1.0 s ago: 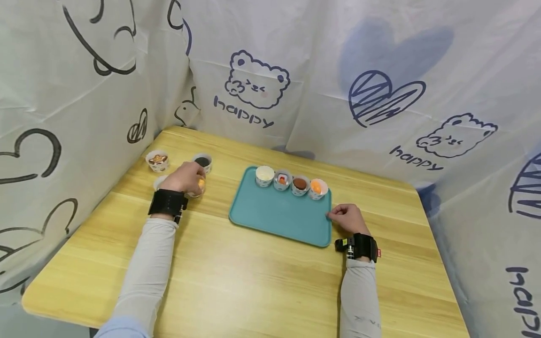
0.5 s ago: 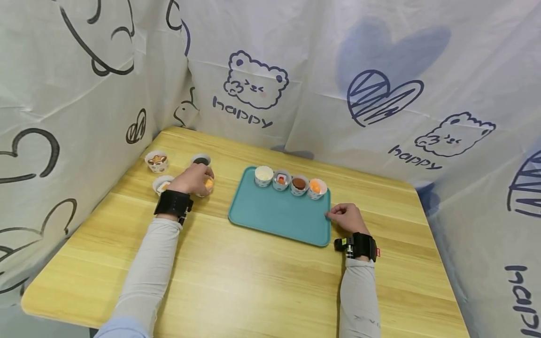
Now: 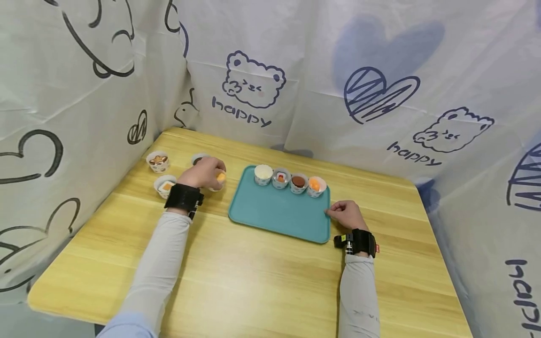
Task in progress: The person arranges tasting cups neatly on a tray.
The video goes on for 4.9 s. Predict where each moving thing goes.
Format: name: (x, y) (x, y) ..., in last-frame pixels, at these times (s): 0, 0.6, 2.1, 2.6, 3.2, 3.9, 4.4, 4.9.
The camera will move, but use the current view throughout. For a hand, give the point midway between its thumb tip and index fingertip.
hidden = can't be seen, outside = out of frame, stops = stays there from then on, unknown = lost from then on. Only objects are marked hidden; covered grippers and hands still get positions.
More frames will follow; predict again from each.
tasting cup with yellow food: (216, 180) (236, 183) (261, 194) stops
left hand: (221, 178) (240, 183) (264, 194) (261, 187) (231, 178) (198, 179) (186, 180) (176, 184)

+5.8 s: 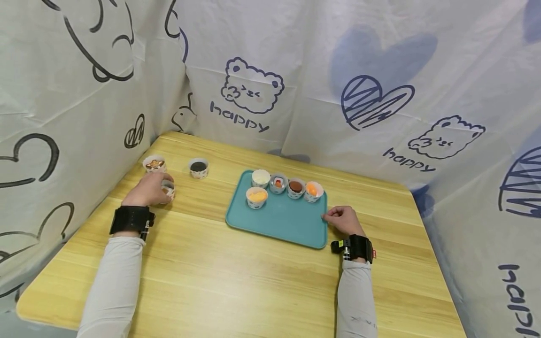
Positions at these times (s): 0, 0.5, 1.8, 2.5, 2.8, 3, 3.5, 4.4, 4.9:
tasting cup with white and orange square: (165, 191) (170, 188) (215, 180) (245, 183) (256, 184) (262, 185) (279, 189) (279, 196) (277, 198)
left hand: (169, 191) (174, 189) (220, 180) (250, 183) (261, 184) (268, 185) (284, 190) (282, 199) (280, 197)

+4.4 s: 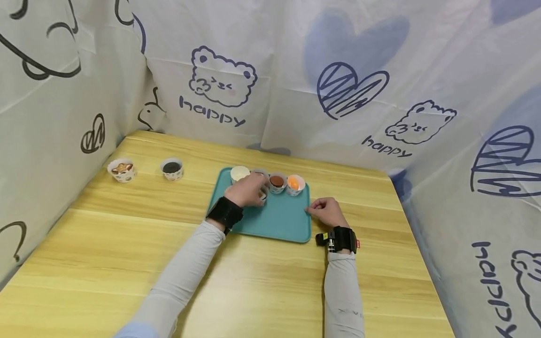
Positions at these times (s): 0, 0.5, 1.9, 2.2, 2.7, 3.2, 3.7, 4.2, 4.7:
tasting cup with black food: (172, 169) (172, 169) (172, 169) (172, 169) (172, 169) (172, 168) (174, 170) (180, 172) (196, 167)
left hand: (263, 196) (260, 194) (204, 170) (187, 165) (178, 163) (177, 166) (178, 171) (184, 173) (200, 168)

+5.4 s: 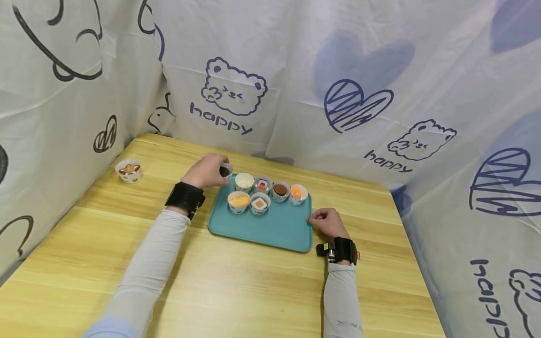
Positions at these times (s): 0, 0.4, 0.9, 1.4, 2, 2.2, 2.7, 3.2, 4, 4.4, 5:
tasting cup with black food: (224, 172) (237, 173) (254, 178) (270, 184) (284, 194) (286, 197) (284, 202) (282, 207) stops
left hand: (227, 175) (240, 177) (257, 181) (271, 188) (287, 196) (289, 198) (287, 205) (284, 206) (273, 195) (254, 184) (210, 173)

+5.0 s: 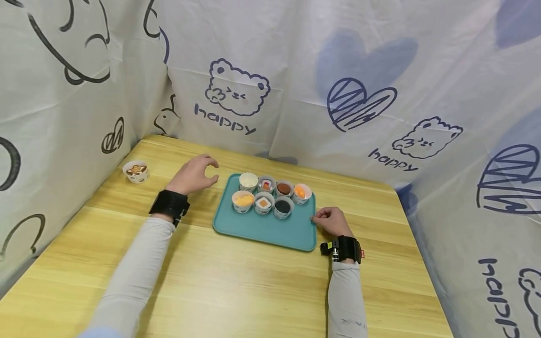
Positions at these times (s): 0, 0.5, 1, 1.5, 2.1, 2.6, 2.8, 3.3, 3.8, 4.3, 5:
tasting cup with star cookie: (135, 171) (135, 171) hidden hidden (141, 169) (141, 170) (143, 170) (154, 169) (166, 168) (184, 168) (212, 170)
left hand: (215, 173) (189, 174) (159, 167) (152, 166) (146, 171) (145, 173) (148, 173) (157, 173) (170, 173) (186, 173) (214, 174)

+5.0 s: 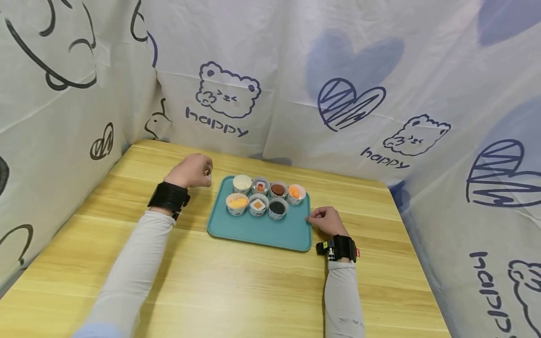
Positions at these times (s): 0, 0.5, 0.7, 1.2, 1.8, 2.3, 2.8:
tasting cup with star cookie: (204, 173) (228, 171) (235, 171) (254, 177) (275, 184) (289, 190) (305, 200)
left hand: (207, 178) (229, 177) (237, 177) (256, 183) (275, 189) (289, 195) (307, 202)

